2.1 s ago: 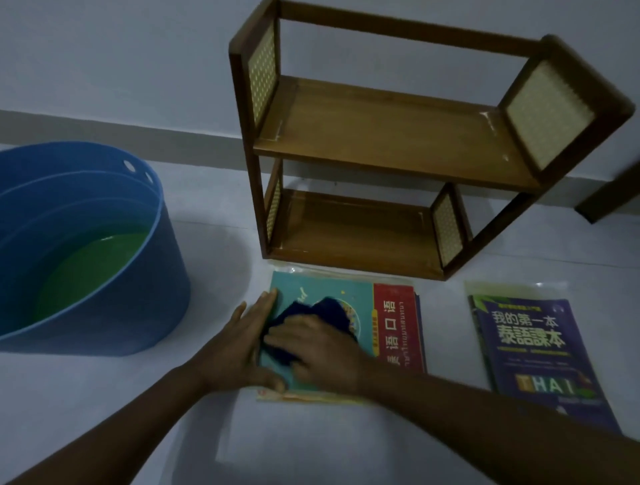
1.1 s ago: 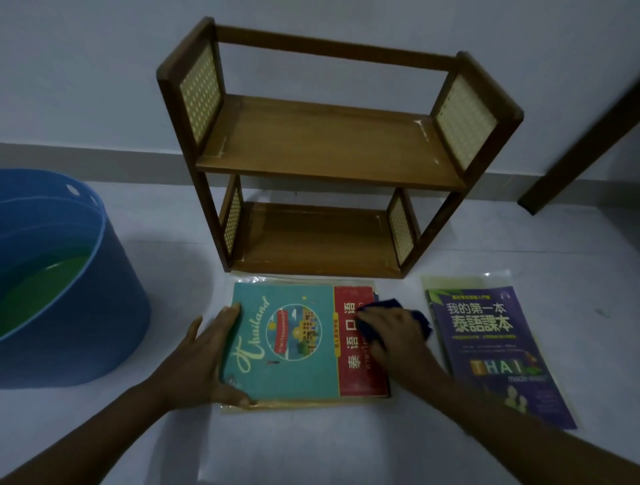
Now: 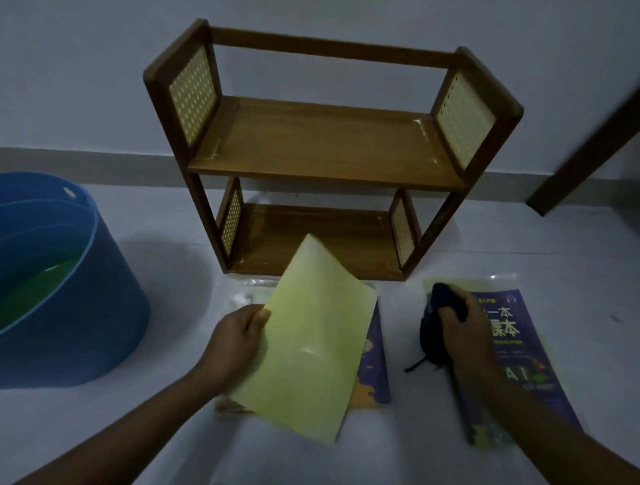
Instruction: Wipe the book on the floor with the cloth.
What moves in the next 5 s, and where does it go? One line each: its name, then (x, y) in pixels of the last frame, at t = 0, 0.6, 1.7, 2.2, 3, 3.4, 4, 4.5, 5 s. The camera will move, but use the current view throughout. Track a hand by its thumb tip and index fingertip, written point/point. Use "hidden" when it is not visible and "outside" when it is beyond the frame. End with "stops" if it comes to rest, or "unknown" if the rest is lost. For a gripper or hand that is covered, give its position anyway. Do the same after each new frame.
dark blue cloth: (436, 325) (325, 315) (379, 354) (430, 389) (430, 389) (430, 389) (430, 389) (375, 320) (333, 298)
teal and red Thailand book: (308, 340) (293, 355) (293, 355) (298, 343) (313, 283) (478, 339) (510, 362) stops
left hand: (265, 307)/(276, 321) (250, 356)/(255, 316) (245, 348)/(260, 314) (238, 348)/(254, 314) (258, 288)/(265, 269) (435, 321)/(439, 309) (435, 314)/(436, 282) (266, 405)/(249, 311) (263, 404)/(239, 308)
right hand: (442, 309)/(445, 287) (294, 338)/(276, 324) (385, 370)/(372, 341) (343, 396)/(323, 385) (365, 291)/(359, 271) (541, 324)/(546, 290) (472, 359)/(480, 322) (371, 334)/(370, 298) (318, 308)/(312, 275)

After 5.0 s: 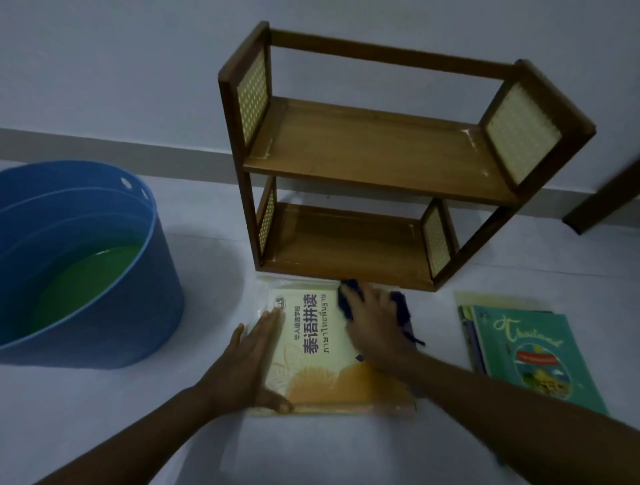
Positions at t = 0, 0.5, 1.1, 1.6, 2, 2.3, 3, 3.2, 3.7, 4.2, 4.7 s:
dark blue cloth: (375, 305) (360, 333) (443, 362) (512, 400) (512, 400) (512, 400) (512, 400) (472, 376) (447, 364) (458, 366) (362, 395)
yellow Thai textbook in plastic sleeve: (335, 348) (335, 348) (335, 348) (340, 349) (347, 329) (441, 278) (370, 372) (362, 370) stops
left hand: (299, 405)/(277, 307) (297, 401)/(270, 305) (297, 407)/(273, 310) (296, 408)/(272, 312) (331, 386)/(331, 344) (346, 295)/(352, 274) (321, 364)/(296, 369) (321, 389)/(308, 318) (305, 404)/(307, 314) stops
right hand: (352, 312)/(347, 279) (336, 356)/(315, 323) (428, 389)/(429, 346) (431, 423)/(394, 375) (413, 353)/(393, 332) (471, 266)/(532, 203) (391, 328)/(396, 318) (431, 351)/(444, 322) (425, 359)/(421, 336) (424, 336)/(411, 324) (313, 450)/(302, 402)

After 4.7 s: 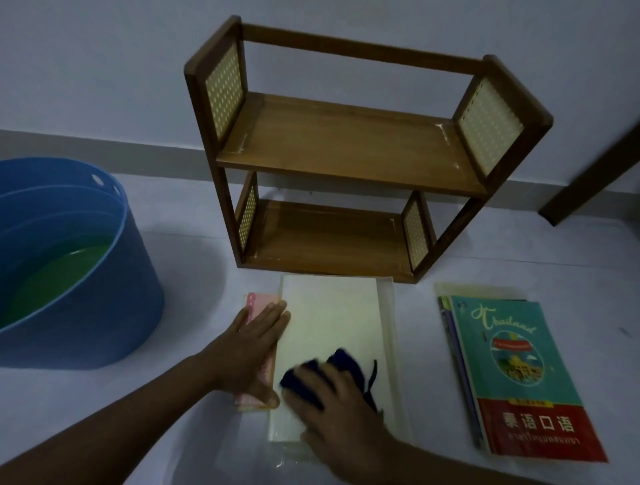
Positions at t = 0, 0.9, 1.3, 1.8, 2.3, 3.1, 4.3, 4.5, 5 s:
dark blue cloth: (325, 378) (341, 301) (353, 293) (376, 363) (357, 320) (363, 308) (428, 416) stops
yellow Thai textbook in plastic sleeve: (330, 345) (330, 345) (330, 345) (330, 345) (339, 358) (334, 356) (404, 288) (382, 261) (424, 278)
left hand: (284, 396)/(288, 308) (284, 397)/(288, 308) (286, 396)/(284, 307) (284, 398)/(282, 307) (314, 409)/(301, 335) (302, 398)/(293, 348) (349, 264)/(371, 249) (318, 245)/(339, 221) (365, 284)/(374, 273)
right hand: (292, 441)/(282, 394) (318, 316)/(312, 286) (335, 302)/(327, 277) (354, 386)/(343, 356) (346, 316)/(345, 290) (357, 322)/(353, 290) (420, 338)/(426, 322) (413, 297)/(427, 263) (463, 302)/(475, 285)

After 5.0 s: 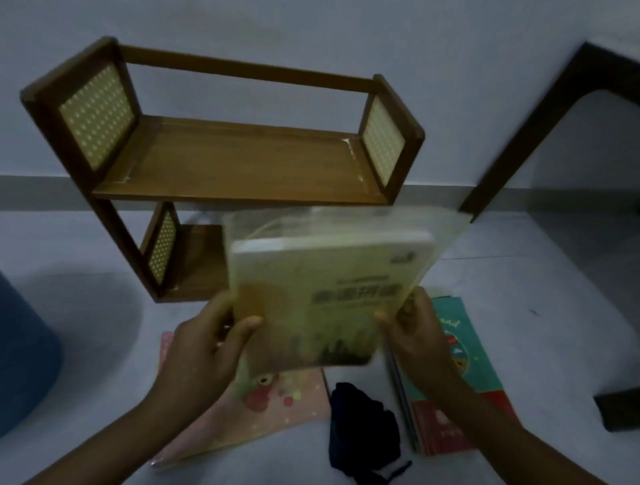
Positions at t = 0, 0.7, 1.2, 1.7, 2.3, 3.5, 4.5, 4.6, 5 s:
dark blue cloth: (363, 430) (363, 430) (347, 358) (229, 349) (197, 340) (243, 401) (238, 384) (299, 365) (331, 375)
yellow Thai textbook in plastic sleeve: (330, 295) (441, 370) (439, 361) stops
pink My Melody notebook: (255, 405) (255, 405) (255, 405) (255, 405) (255, 405) (255, 405) (255, 405) (255, 405) (242, 377)
left hand: (262, 312)/(268, 299) (392, 340)/(387, 337) (185, 446)/(172, 346) (177, 445)/(168, 351) (176, 444)/(153, 347) (181, 445)/(163, 346) (177, 454)/(161, 351) (178, 453)/(161, 350) (212, 445)/(214, 401)
right hand: (375, 312)/(384, 294) (480, 353)/(476, 333) (352, 369)/(347, 327) (234, 367)/(215, 337) (187, 366)/(169, 338) (258, 413)/(240, 391) (261, 404)/(238, 370) (317, 372)/(303, 337) (341, 383)/(334, 340)

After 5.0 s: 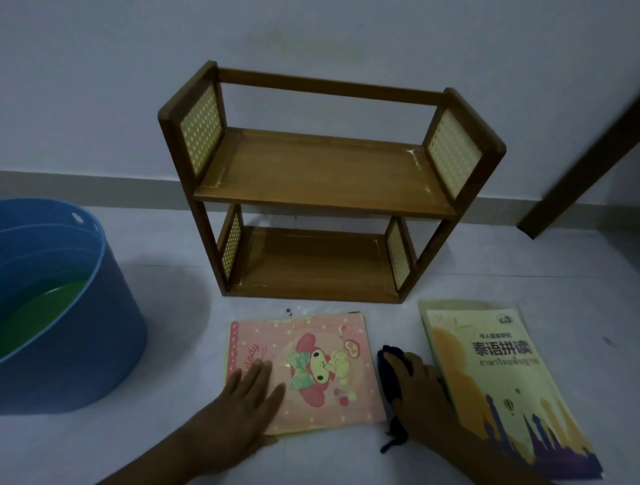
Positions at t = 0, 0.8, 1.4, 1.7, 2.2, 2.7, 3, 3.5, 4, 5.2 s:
dark blue cloth: (393, 380) (399, 346) (323, 342) (257, 404) (270, 380) (419, 383) (419, 383) (419, 383) (419, 383) (398, 365)
pink My Melody notebook: (303, 373) (301, 378) (287, 371) (287, 371) (287, 371) (287, 371) (300, 381) (359, 332) (465, 308) (499, 382)
left hand: (274, 433)/(273, 393) (259, 369)/(254, 344) (262, 432)/(256, 352) (263, 436)/(254, 351) (265, 431)/(254, 348) (266, 435)/(254, 348) (259, 433)/(256, 344) (296, 334)/(295, 297) (431, 326)/(380, 268) (258, 422)/(231, 332)
right hand: (394, 391)/(387, 348) (402, 349)/(396, 321) (325, 350)/(319, 321) (256, 450)/(230, 415) (268, 425)/(247, 371) (381, 433)/(363, 356) (321, 436)/(300, 425) (429, 316)/(410, 311) (497, 302)/(505, 280) (406, 357)/(406, 357)

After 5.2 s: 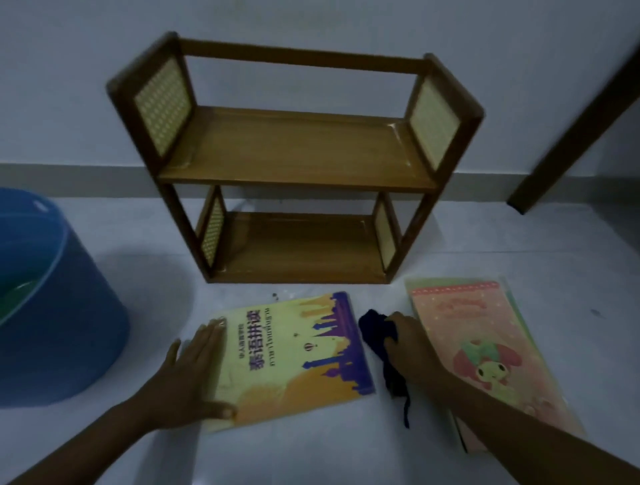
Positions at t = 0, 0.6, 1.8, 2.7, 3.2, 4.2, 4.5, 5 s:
dark blue cloth: (381, 343) (294, 360) (285, 305) (381, 356) (389, 367) (401, 352) (386, 354) (262, 400)
yellow Thai textbook: (290, 357) (290, 357) (290, 357) (279, 348) (293, 320) (279, 379) stops
left hand: (240, 406)/(212, 319) (233, 410)/(213, 328) (230, 420)/(211, 324) (252, 428)/(233, 353) (280, 369)/(287, 350) (258, 379)/(249, 329) (238, 435)/(244, 339) (235, 436)/(246, 337)
right hand: (392, 335)/(392, 336) (313, 320)/(304, 288) (290, 325)/(267, 298) (383, 366)/(385, 341) (370, 362)/(387, 330) (356, 365)/(350, 354) (394, 384)/(390, 335) (272, 419)/(250, 403)

